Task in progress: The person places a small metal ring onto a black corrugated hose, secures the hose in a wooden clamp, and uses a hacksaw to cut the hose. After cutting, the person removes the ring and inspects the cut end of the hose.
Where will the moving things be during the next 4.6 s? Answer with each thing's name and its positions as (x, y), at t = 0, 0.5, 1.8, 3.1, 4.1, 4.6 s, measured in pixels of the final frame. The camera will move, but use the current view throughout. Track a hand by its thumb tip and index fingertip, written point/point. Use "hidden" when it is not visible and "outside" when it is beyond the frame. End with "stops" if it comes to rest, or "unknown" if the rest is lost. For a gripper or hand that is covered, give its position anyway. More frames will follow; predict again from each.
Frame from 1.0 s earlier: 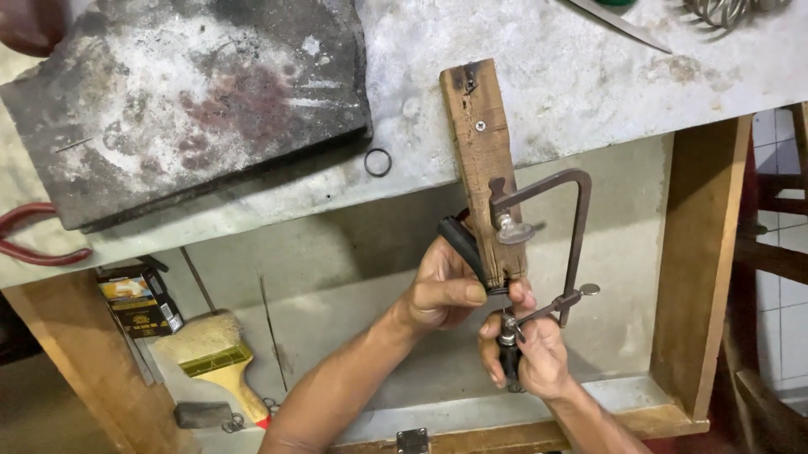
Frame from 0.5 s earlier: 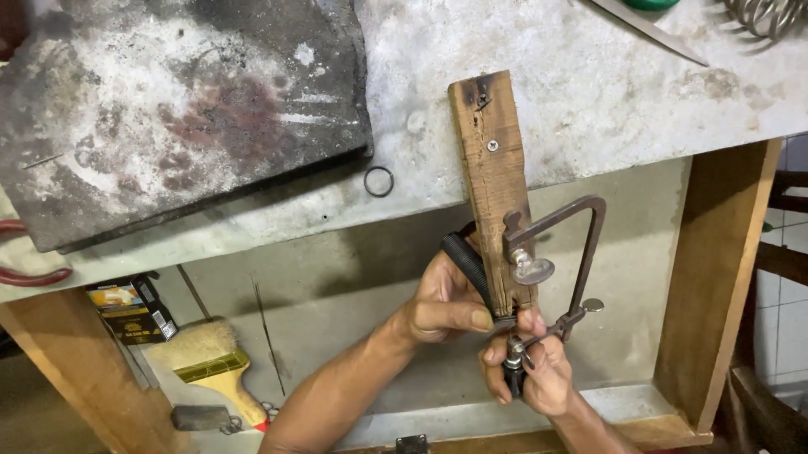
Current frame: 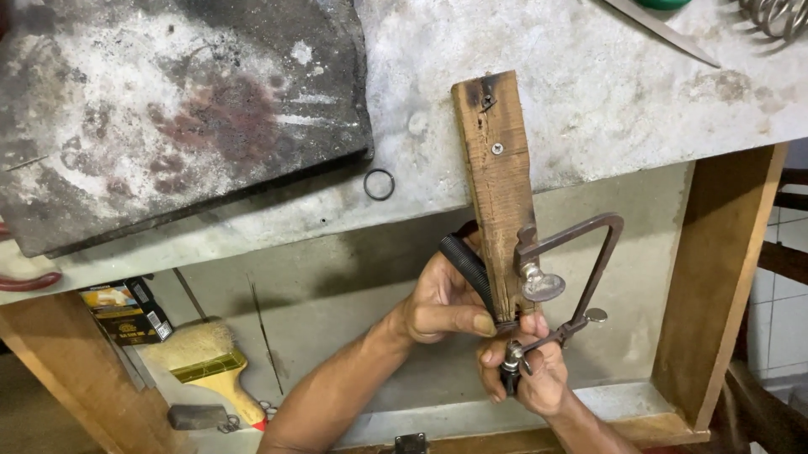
metal-framed jeweler's hacksaw: (574, 293) (568, 280) (578, 301) (507, 317) (515, 324) (515, 327)
black corrugated hose: (470, 269) (468, 266) (468, 267) (477, 275) (485, 290) (483, 286)
left hand: (494, 325)/(515, 253) (491, 323)/(511, 238) (492, 323)/(514, 242) (495, 313)/(527, 303) (498, 308)/(521, 312) (497, 303)/(525, 303)
right hand: (535, 358)/(491, 356) (536, 355)/(496, 352) (528, 355)/(510, 335) (502, 377)/(532, 341) (507, 385)/(527, 344) (508, 389)/(524, 346)

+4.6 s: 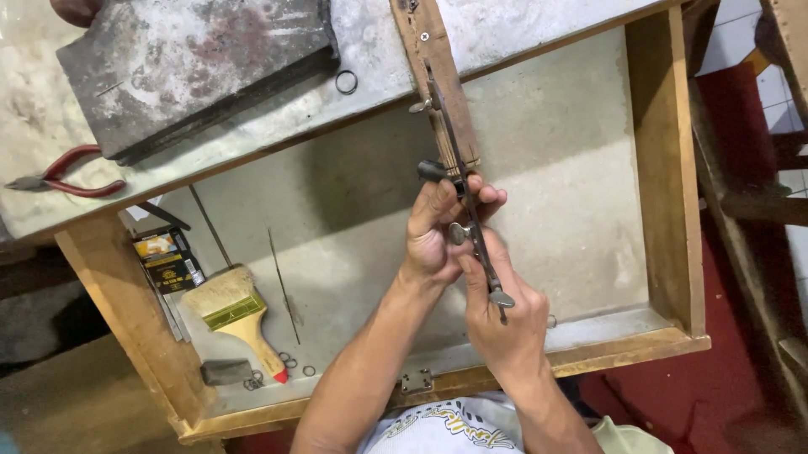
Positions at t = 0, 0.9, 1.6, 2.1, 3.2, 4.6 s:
metal-framed jeweler's hacksaw: (470, 208) (475, 225) (474, 221) stops
right hand: (470, 263)/(481, 226) (479, 284)/(489, 250) (478, 280)/(488, 246) (476, 277)/(483, 243) (475, 271)/(479, 237) (475, 274)/(478, 238)

